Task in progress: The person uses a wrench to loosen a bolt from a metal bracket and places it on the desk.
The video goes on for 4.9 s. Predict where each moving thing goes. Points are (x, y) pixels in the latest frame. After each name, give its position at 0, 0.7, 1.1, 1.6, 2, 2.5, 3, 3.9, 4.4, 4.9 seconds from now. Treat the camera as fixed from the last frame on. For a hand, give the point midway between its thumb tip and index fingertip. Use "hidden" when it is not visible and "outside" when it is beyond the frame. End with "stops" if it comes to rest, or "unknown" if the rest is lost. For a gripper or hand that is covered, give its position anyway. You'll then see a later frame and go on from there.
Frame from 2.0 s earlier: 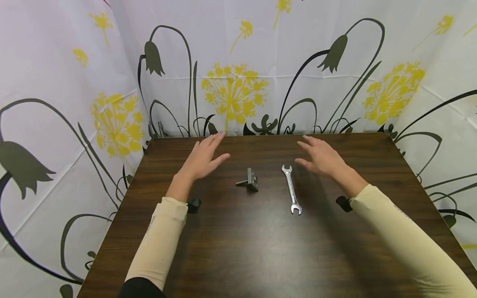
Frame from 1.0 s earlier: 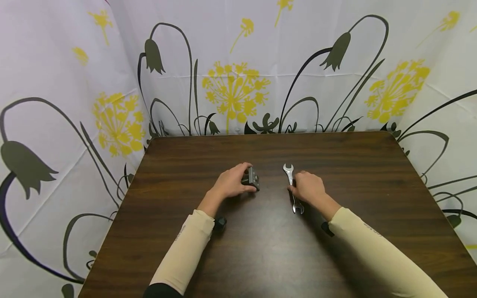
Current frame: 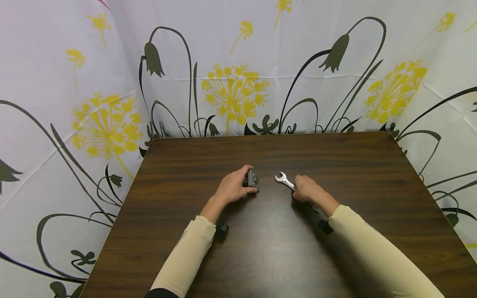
silver open-end wrench: (297, 190) (297, 186) (284, 185) (276, 183) (278, 181) (279, 173) (280, 166) (265, 146) (265, 143) (284, 156)
square metal bracket with bolt: (252, 179) (250, 173) (248, 168) (251, 167) stops
left hand: (246, 178) (241, 173) (239, 169) (242, 168) (243, 167) (243, 167) (242, 168) (244, 169) (246, 170) (243, 167)
right hand: (288, 191) (281, 183) (268, 182) (257, 180) (257, 179) (259, 172) (264, 167) (254, 148) (256, 143) (271, 160)

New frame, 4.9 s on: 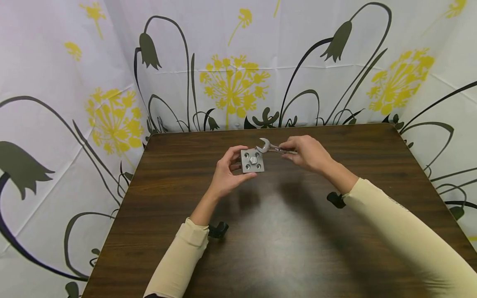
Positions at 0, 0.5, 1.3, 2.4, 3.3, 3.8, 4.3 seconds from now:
silver open-end wrench: (284, 151) (265, 183) (242, 188) (272, 177) (282, 149) (271, 133) (266, 124)
square metal bracket with bolt: (252, 161) (250, 158) (253, 156) (251, 151) stops
left hand: (242, 162) (241, 159) (242, 157) (241, 152) stops
right hand: (270, 154) (250, 177) (232, 181) (256, 173) (267, 151) (260, 135) (257, 124)

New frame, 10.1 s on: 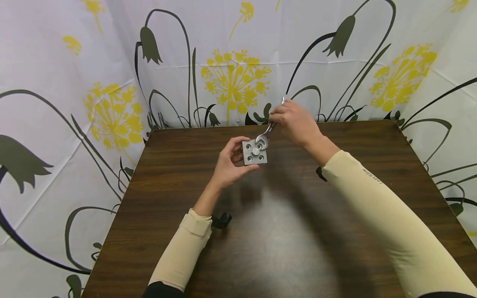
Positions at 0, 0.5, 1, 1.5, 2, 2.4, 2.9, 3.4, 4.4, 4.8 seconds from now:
silver open-end wrench: (272, 125) (283, 137) (261, 172) (239, 181) (242, 182) (249, 181) (269, 173) (277, 147) (258, 125) (267, 119)
right hand: (265, 121) (269, 141) (248, 164) (227, 176) (230, 175) (236, 173) (255, 173) (265, 149) (248, 123) (260, 112)

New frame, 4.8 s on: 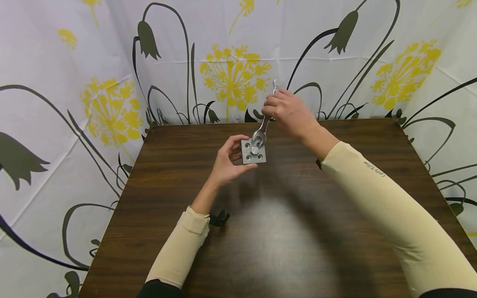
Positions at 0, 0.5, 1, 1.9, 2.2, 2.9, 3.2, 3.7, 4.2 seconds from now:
silver open-end wrench: (267, 117) (288, 128) (251, 170) (240, 184) (244, 184) (265, 178) (275, 167) (278, 138) (262, 122)
right hand: (259, 110) (272, 130) (241, 163) (229, 178) (232, 179) (250, 173) (264, 169) (271, 137) (253, 119)

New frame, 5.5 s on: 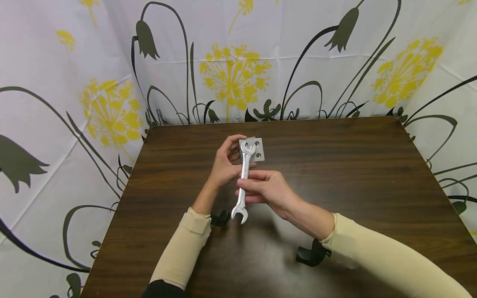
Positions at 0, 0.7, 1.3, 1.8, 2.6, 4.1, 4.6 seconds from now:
silver open-end wrench: (244, 182) (238, 184) (246, 186) (257, 184) (281, 145) (268, 116) (270, 159)
right hand: (229, 180) (225, 181) (233, 184) (243, 183) (273, 146) (267, 110) (256, 163)

